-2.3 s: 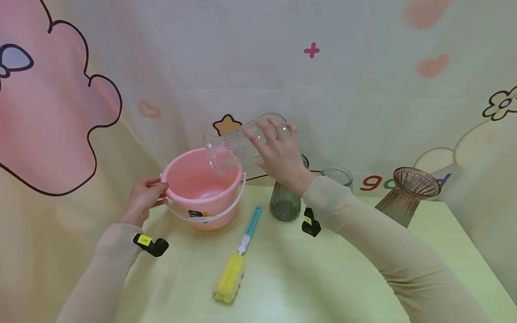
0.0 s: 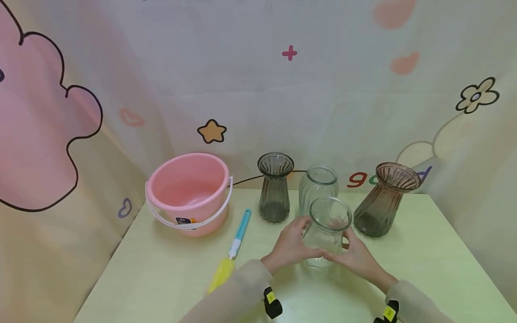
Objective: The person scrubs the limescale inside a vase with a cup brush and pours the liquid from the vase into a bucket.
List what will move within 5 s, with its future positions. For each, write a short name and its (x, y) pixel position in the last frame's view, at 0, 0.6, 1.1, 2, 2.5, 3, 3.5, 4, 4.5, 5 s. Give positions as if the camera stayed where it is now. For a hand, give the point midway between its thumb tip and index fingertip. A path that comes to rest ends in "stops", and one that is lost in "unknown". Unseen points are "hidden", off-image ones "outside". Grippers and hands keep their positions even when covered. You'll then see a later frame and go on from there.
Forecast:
clear flared glass vase: (325, 232) (349, 228) (352, 223) (348, 223) stops
reddish-brown ribbed glass vase: (385, 200) (385, 200) (385, 200) (385, 200) (387, 198) (390, 202) (400, 222) (405, 244) (374, 260) (334, 254)
left hand: (317, 231) (337, 225) (339, 219) (323, 228) (322, 230) (321, 232) (331, 243) (352, 255) (358, 255) (328, 249)
right hand: (325, 230) (344, 226) (348, 224) (389, 209) (380, 193) (382, 196) (393, 215) (396, 237) (364, 250) (330, 245)

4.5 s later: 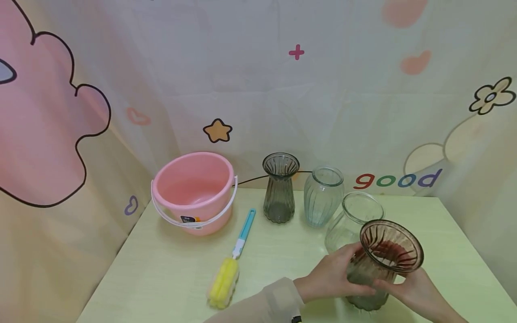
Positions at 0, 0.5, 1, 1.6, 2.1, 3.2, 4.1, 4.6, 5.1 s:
reddish-brown ribbed glass vase: (380, 266) (340, 258) (300, 251) (291, 246) stops
yellow sponge cup brush with blue handle: (234, 258) (234, 258) (234, 258) (234, 258) (234, 258) (233, 269) (224, 260) (220, 270) (229, 235)
left hand: (364, 258) (333, 252) (297, 244) (288, 238) (262, 228) (254, 211) (257, 206) (255, 211) (253, 172)
right hand: (370, 253) (335, 248) (295, 244) (288, 238) (291, 241) (291, 242) unknown

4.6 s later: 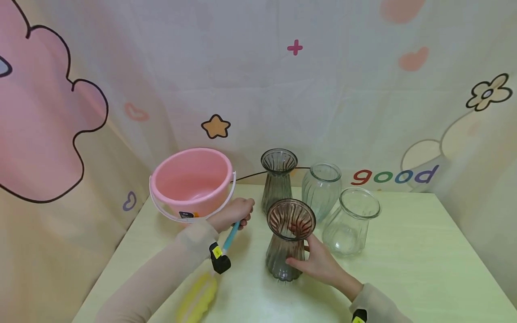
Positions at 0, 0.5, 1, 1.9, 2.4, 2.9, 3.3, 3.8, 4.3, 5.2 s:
yellow sponge cup brush with blue handle: (218, 265) (227, 230) (244, 158) (284, 180) (283, 198) (287, 231) (287, 232) (285, 213) (287, 228) (284, 235)
left hand: (253, 206) (251, 167) (234, 94) (283, 117) (276, 143) (291, 189) (292, 193) (290, 161) (290, 182) (290, 194)

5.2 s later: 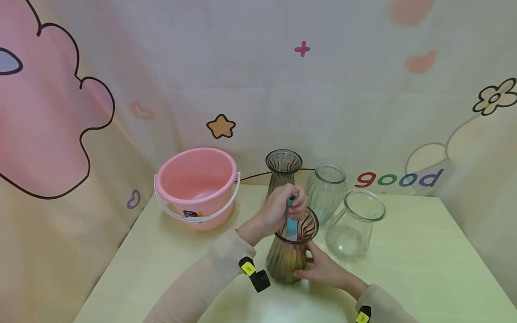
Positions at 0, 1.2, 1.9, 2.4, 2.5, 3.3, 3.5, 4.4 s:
yellow sponge cup brush with blue handle: (292, 236) (294, 236) (293, 237) (291, 218) (291, 216) (293, 235) (295, 235) (292, 214)
left hand: (295, 195) (299, 192) (299, 196) (298, 169) (297, 166) (300, 192) (302, 192) (297, 162)

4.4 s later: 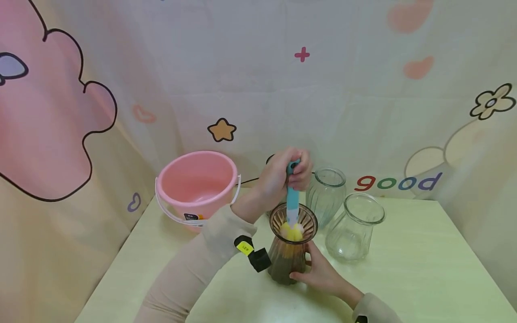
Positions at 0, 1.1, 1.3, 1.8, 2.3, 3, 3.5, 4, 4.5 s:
yellow sponge cup brush with blue handle: (292, 216) (294, 237) (293, 236) (293, 216) (295, 233) (297, 237) (296, 216) (297, 233) (297, 236)
left hand: (297, 165) (299, 196) (300, 195) (298, 168) (300, 191) (303, 195) (299, 167) (301, 189) (300, 194)

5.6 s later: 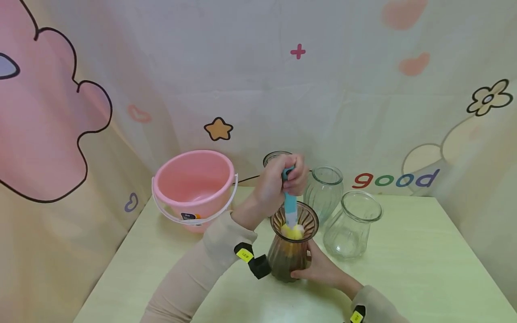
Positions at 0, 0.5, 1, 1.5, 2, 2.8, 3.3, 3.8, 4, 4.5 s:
yellow sponge cup brush with blue handle: (292, 219) (293, 235) (293, 237) (289, 215) (295, 237) (291, 229) (290, 215) (293, 233) (293, 234) (292, 229)
left hand: (292, 171) (297, 192) (298, 193) (290, 165) (304, 195) (294, 184) (291, 168) (297, 193) (296, 193) (295, 184)

